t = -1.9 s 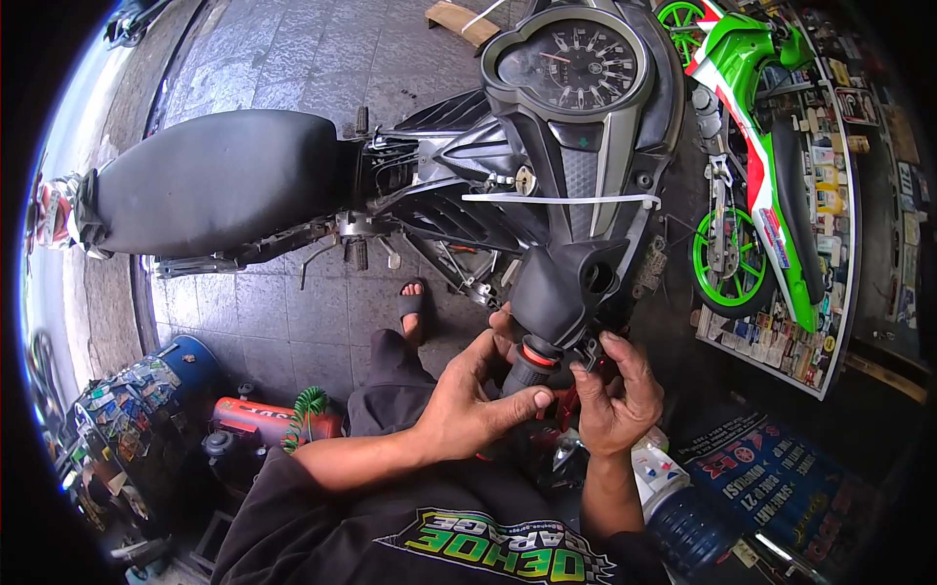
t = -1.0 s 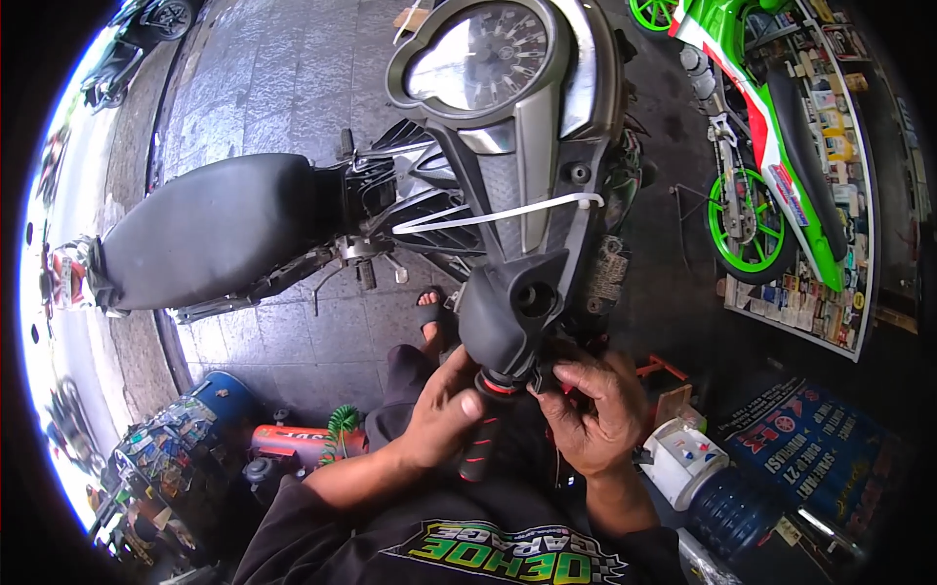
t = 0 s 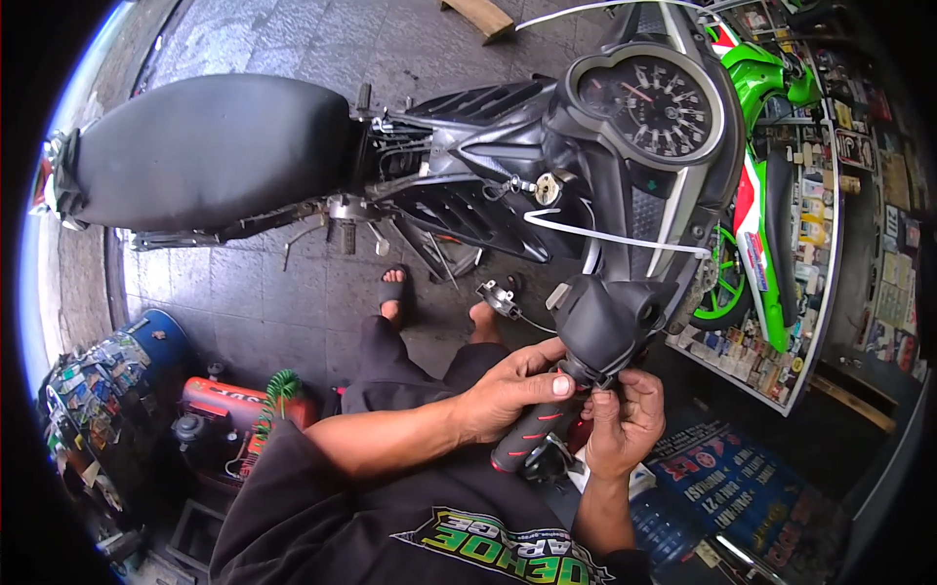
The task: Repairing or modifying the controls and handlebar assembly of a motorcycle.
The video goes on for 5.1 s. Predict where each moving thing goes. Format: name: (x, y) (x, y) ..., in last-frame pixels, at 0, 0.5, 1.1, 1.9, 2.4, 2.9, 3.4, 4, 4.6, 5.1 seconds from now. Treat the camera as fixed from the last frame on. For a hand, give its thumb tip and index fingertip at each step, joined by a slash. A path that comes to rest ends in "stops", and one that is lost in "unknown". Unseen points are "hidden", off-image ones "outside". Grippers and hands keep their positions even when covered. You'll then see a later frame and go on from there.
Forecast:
black and red throttle grip: (533, 424) (545, 420) (546, 421) (545, 418) (545, 419) (546, 422) (547, 420) (546, 420) (545, 420) (553, 416)
left hand: (573, 381)/(595, 349) (558, 336)/(601, 353) (577, 346)/(597, 361) (579, 350)/(599, 351) (578, 349)/(599, 350) (581, 342)/(600, 344) (581, 343)/(599, 348) (575, 342)/(592, 349) (575, 343)/(592, 350) (584, 338)/(607, 341)
right hand: (603, 389)/(622, 374) (524, 432)/(558, 415) (553, 427)/(546, 411) (545, 420)/(563, 407) (545, 420)/(556, 403) (554, 422)/(553, 401) (541, 417)/(556, 402) (559, 420)/(554, 385) (550, 419)/(554, 389) (605, 398)/(637, 368)

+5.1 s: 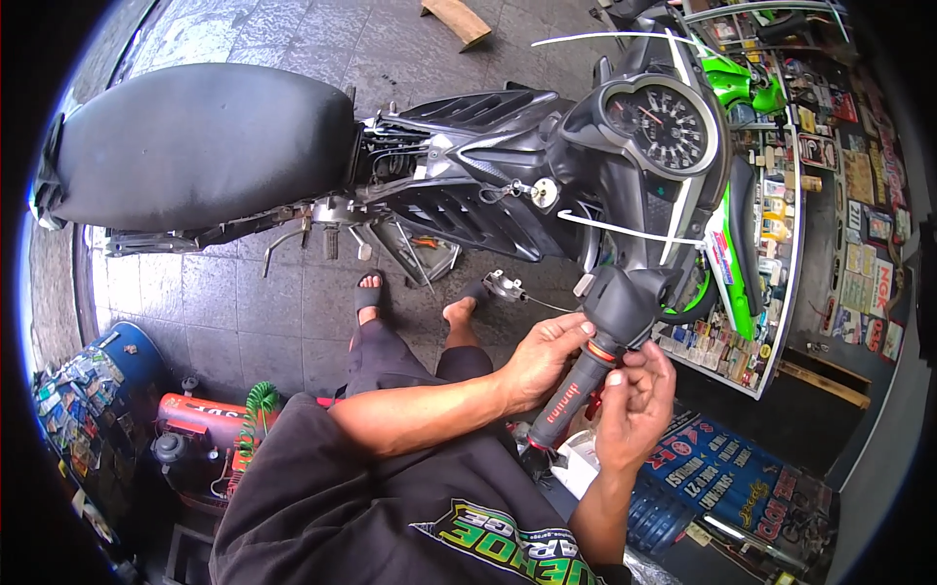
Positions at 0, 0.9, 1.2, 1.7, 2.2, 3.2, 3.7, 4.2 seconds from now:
black and red throttle grip: (570, 398) (557, 396) (561, 397) (554, 392) (549, 393) (521, 390) (528, 392) (542, 392)
small black throttle housing: hidden (623, 342) (620, 345) (617, 345) (631, 337) (613, 385) (596, 397) (627, 423)
left hand: (594, 325)/(612, 327) (583, 362)/(587, 345) (582, 354)/(583, 346) (577, 360)/(569, 342) (569, 367)/(561, 344) (569, 323)/(576, 322) (566, 324)/(571, 331) (550, 399)/(542, 374)
right hand: (618, 375)/(643, 347) (617, 358)/(642, 334) (606, 352)/(635, 329) (608, 355)/(637, 331) (610, 346)/(637, 323) (593, 383)/(624, 371) (578, 394)/(610, 382) (616, 422)/(634, 412)

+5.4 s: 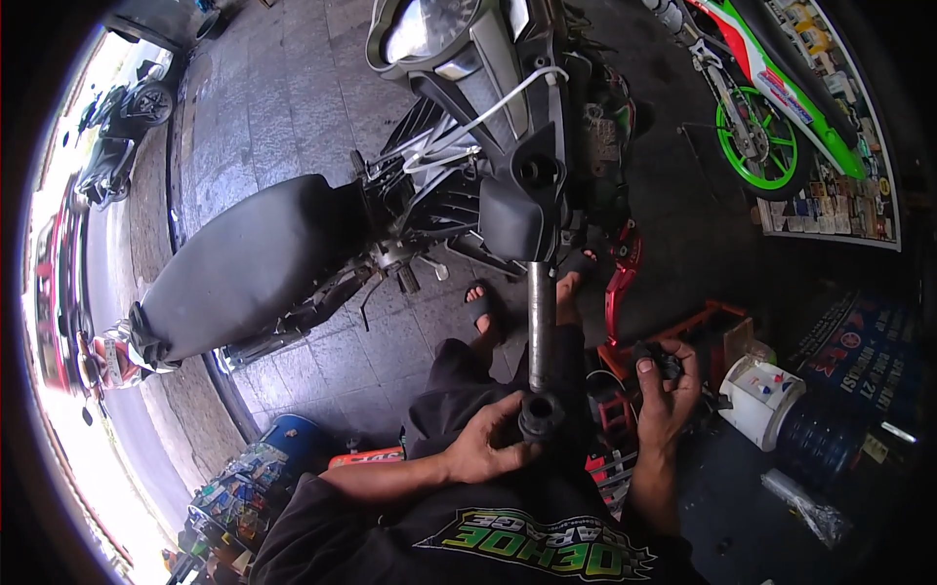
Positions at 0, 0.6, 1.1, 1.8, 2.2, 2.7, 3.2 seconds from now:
black and red throttle grip: (539, 420) (535, 379) (500, 356) (505, 356) (505, 353) (497, 357) (513, 353)
small black throttle housing: (660, 366) (646, 351) (555, 281) hidden hidden hidden hidden
left hand: (537, 451)/(551, 415) (528, 378)/(548, 363) (527, 365)/(499, 322) (528, 371)/(490, 340) (531, 358)/(484, 323) (517, 357)/(479, 331) (528, 358)/(495, 314)
right hand: (643, 361)/(661, 345) (630, 346)/(646, 331) (548, 279)/(560, 276) (562, 234)/(540, 244) (557, 203)/(539, 184) (551, 176)/(537, 181) (582, 181)/(560, 181)

